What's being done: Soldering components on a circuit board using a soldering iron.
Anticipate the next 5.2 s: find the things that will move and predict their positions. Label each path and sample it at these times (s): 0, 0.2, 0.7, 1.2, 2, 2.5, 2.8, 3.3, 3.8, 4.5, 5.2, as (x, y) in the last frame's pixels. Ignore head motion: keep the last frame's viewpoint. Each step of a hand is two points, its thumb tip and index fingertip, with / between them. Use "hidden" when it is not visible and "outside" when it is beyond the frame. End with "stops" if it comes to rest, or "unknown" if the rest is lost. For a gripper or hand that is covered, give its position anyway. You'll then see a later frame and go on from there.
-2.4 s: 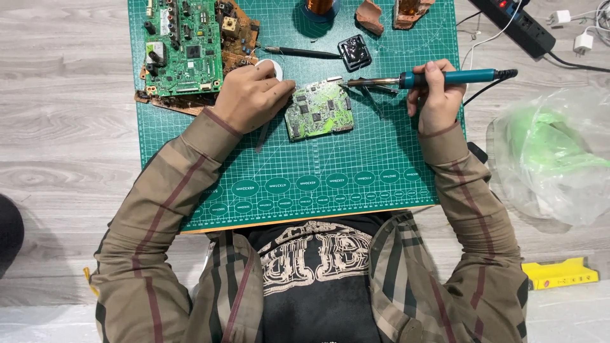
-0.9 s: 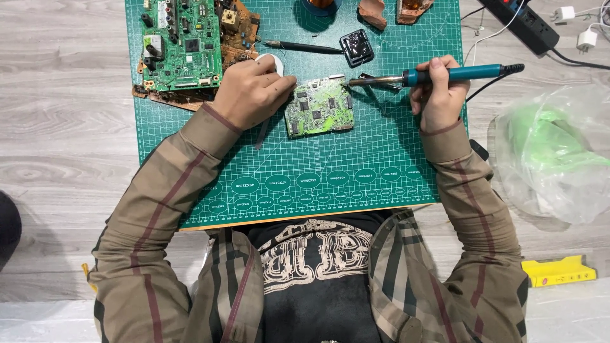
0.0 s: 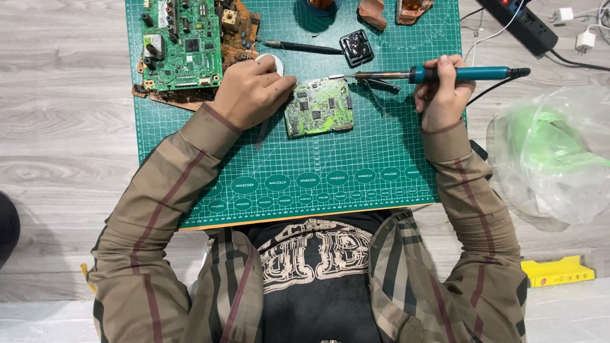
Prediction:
teal-handled soldering iron: (429, 74) (432, 76) (425, 88) (427, 87) (427, 87) (427, 88) (427, 88) (430, 88) (429, 88) (429, 88) (423, 91)
right hand: (446, 57)/(434, 67) (450, 58)/(438, 69) (443, 69)/(430, 82) (443, 66)/(436, 78) (442, 65)/(435, 78) (440, 67)/(435, 80) (441, 68)/(433, 81) (443, 67)/(437, 80) (443, 67)/(436, 81) (443, 66)/(434, 81) (434, 70)/(429, 84)

